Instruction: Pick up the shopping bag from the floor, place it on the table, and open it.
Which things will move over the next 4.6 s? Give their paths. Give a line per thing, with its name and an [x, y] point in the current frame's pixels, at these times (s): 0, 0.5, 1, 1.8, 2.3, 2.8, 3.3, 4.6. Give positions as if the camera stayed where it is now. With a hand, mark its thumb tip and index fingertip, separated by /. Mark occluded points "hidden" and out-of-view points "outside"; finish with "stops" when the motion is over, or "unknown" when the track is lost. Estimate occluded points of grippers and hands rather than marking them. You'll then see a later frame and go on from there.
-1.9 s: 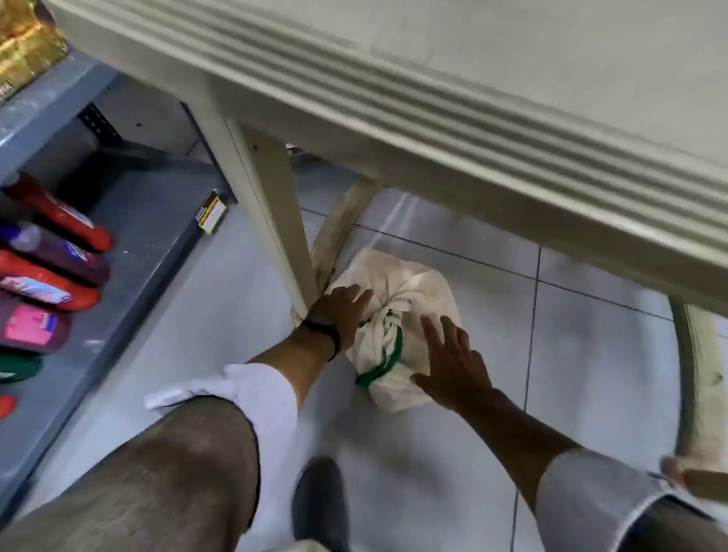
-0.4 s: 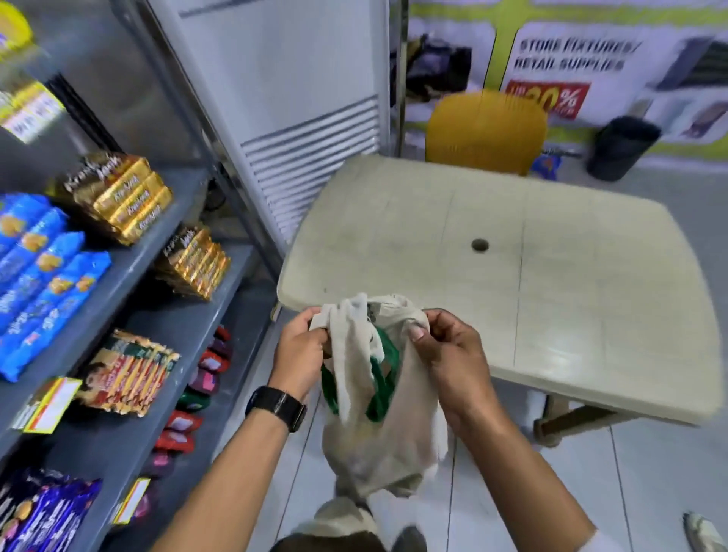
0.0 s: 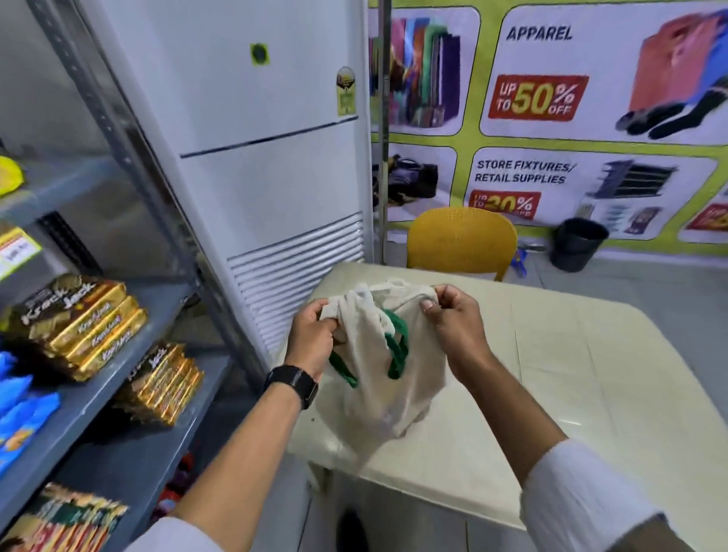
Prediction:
cream cloth bag with green handles: [381, 364] [358, 330] [349, 325] [355, 322] [357, 321] [352, 327] [362, 339] [356, 331]
left hand: [331, 331]/[345, 309] [329, 320]/[332, 307] [349, 311]/[345, 309] [339, 321]/[346, 306] [289, 347]/[294, 350] [339, 343]/[330, 347] [317, 389]/[311, 384] [315, 277]/[314, 286]
right hand: [422, 303]/[415, 304] [396, 313]/[390, 313] [376, 313]/[369, 308] [369, 301]/[354, 287] [404, 270]/[403, 276] [381, 324]/[377, 323] [434, 375]/[425, 367] [383, 280]/[387, 282]

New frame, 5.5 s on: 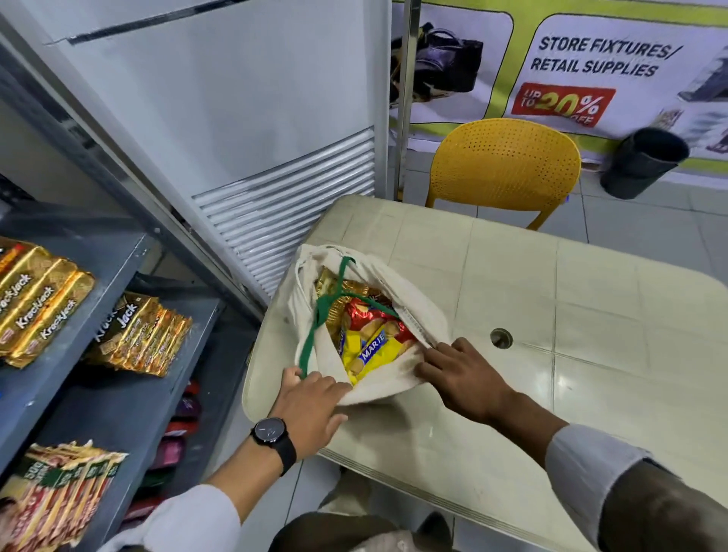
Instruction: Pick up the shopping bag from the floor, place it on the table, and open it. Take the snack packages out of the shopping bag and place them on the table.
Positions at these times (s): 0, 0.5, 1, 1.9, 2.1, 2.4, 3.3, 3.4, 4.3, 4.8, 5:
cream cloth bag with green handles: [366, 327] [364, 334] [369, 334] [363, 334] [365, 325] [358, 321] [351, 320] stops
yellow Marie biscuit pack: [375, 349] [375, 349] [375, 349] [375, 349] [375, 349] [375, 349] [378, 347] [377, 346] [343, 300] [367, 262] [472, 257]
left hand: [343, 428]/[345, 398] [334, 327]/[324, 312] [265, 370]/[270, 374] [295, 248]/[285, 261] [318, 272]/[308, 260] [354, 383]/[353, 366] [377, 362]/[371, 343] [381, 369]/[365, 346] [310, 304]/[293, 284] [329, 245]/[337, 244] [438, 228]/[458, 235]
right hand: [442, 373]/[431, 376] [395, 319]/[400, 306] [444, 292]/[442, 299] [392, 248]/[400, 247] [375, 277]/[374, 270] [410, 340]/[405, 333] [412, 348]/[399, 328] [406, 345]/[397, 314] [365, 273]/[378, 277] [415, 246]/[410, 238] [530, 258]/[527, 239]

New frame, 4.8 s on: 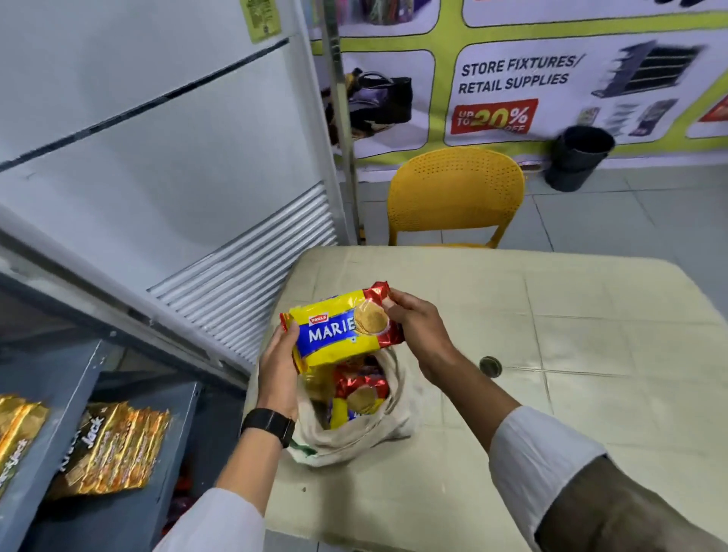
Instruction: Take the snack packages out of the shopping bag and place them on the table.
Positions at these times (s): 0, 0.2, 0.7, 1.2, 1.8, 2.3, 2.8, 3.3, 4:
yellow Marie biscuit pack: [340, 327] [440, 301] [599, 336] [593, 343] stops
yellow Marie biscuit pack: [358, 395] [358, 395] [358, 395] [358, 395] [344, 394] [331, 401] [306, 353] [393, 325] [481, 466]
left hand: [296, 326]/[304, 320] [401, 287]/[423, 289] [585, 290]/[609, 312] [551, 314]/[525, 296] [326, 381]/[325, 357] [304, 416]/[308, 407] [249, 375]/[266, 366] [343, 335]/[354, 325] [441, 428]/[441, 440]
right hand: [383, 307]/[377, 298] [497, 298]/[489, 279] outside/[654, 332] [602, 290]/[607, 287] [358, 383]/[349, 374] [327, 405]/[329, 382] [317, 344]/[333, 324] [440, 322]/[439, 309] [503, 426]/[520, 428]

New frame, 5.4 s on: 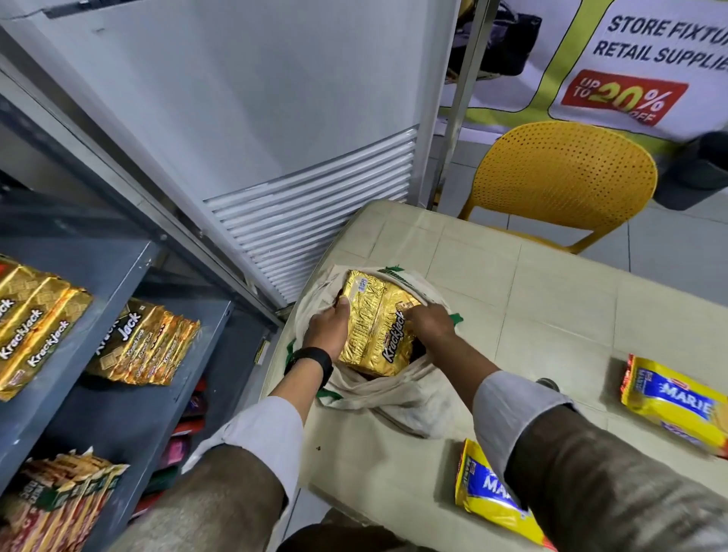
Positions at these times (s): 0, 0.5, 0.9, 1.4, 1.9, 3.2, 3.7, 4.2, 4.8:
gold KrackJack biscuit pack: [378, 323] [363, 330] [390, 363] [478, 398] [681, 524] [657, 506] stops
gold KrackJack biscuit pack: hidden [357, 311] [357, 311] [357, 311] [357, 311] [364, 319] [357, 327] [361, 335] [380, 316]
left hand: [344, 296]/[343, 310] [351, 378]/[346, 343] [305, 353]/[325, 364] [434, 389]/[458, 391] [667, 483]/[646, 481] [344, 325]/[340, 319] [327, 310]/[317, 306] [320, 302]/[313, 324] [335, 267]/[333, 298]
right hand: [406, 312]/[414, 317] [420, 302]/[404, 325] [432, 341]/[426, 349] [518, 400]/[510, 396] outside/[715, 533] [374, 341]/[384, 319] [365, 317]/[375, 320] [377, 320]/[382, 326] [419, 324]/[428, 299]

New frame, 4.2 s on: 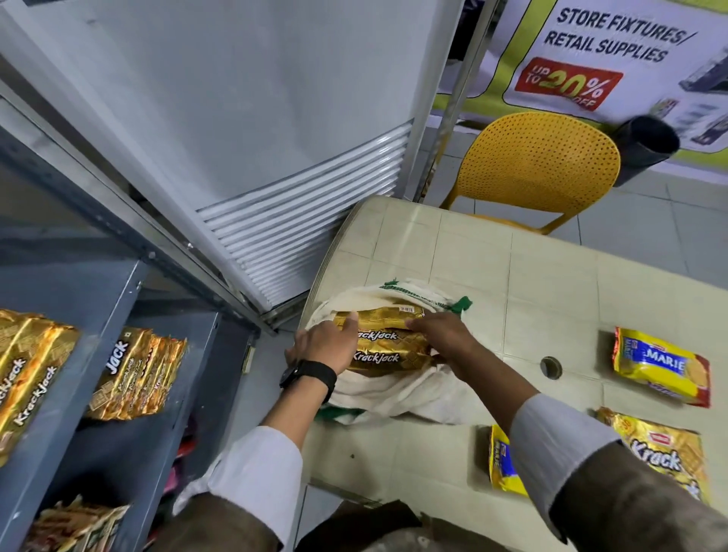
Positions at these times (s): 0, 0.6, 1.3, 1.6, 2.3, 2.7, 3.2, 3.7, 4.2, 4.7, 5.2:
cream cloth bag with green handles: [387, 355] [387, 355] [387, 355] [387, 355] [392, 351] [377, 319] [370, 331] [378, 339] stops
gold KrackJack biscuit pack: [381, 338] [407, 319] [529, 352] [544, 366] [538, 362] stops
slim purple biscuit pack: hidden hidden [389, 335] [389, 335] [389, 335] [389, 335] [380, 318] [374, 303] [404, 385] [432, 416] [433, 418]
left hand: [349, 312]/[337, 333] [377, 279]/[362, 306] [515, 318]/[507, 339] [549, 346]/[528, 353] [410, 418]/[383, 375] [408, 393]/[393, 348] [374, 410]/[350, 373] stops
right hand: [407, 323]/[411, 329] [459, 326]/[460, 299] [591, 335]/[574, 350] [593, 351]/[586, 361] [439, 334]/[447, 340] [438, 294]/[435, 283] [409, 331]/[404, 320] [380, 330]/[392, 310] [428, 410]/[422, 388] [433, 430]/[420, 406] [399, 308]/[397, 293]

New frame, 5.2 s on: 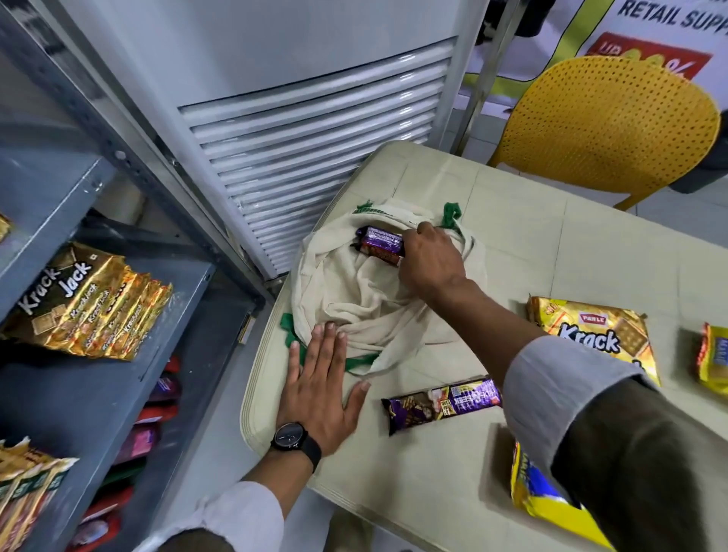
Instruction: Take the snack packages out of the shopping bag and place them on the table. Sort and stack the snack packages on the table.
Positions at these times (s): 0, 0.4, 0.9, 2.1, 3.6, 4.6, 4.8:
cream cloth bag with green handles: [375, 290] [375, 290] [375, 290] [408, 208] [417, 209] stops
yellow Marie biscuit pack: [548, 496] [548, 496] [548, 496] [548, 496] [585, 492] [701, 509] outside
slim purple biscuit pack: [384, 244] [381, 234] [424, 369] [450, 368] stops
left hand: [362, 377]/[335, 333] [361, 378]/[336, 332] [362, 380]/[336, 333] [324, 195]/[332, 195] [572, 487]/[551, 481] [718, 474]/[694, 467] outside
right hand: [413, 259]/[413, 243] [403, 255]/[402, 231] [463, 376]/[444, 348] [510, 172]/[500, 178] outside/[696, 541] outside outside

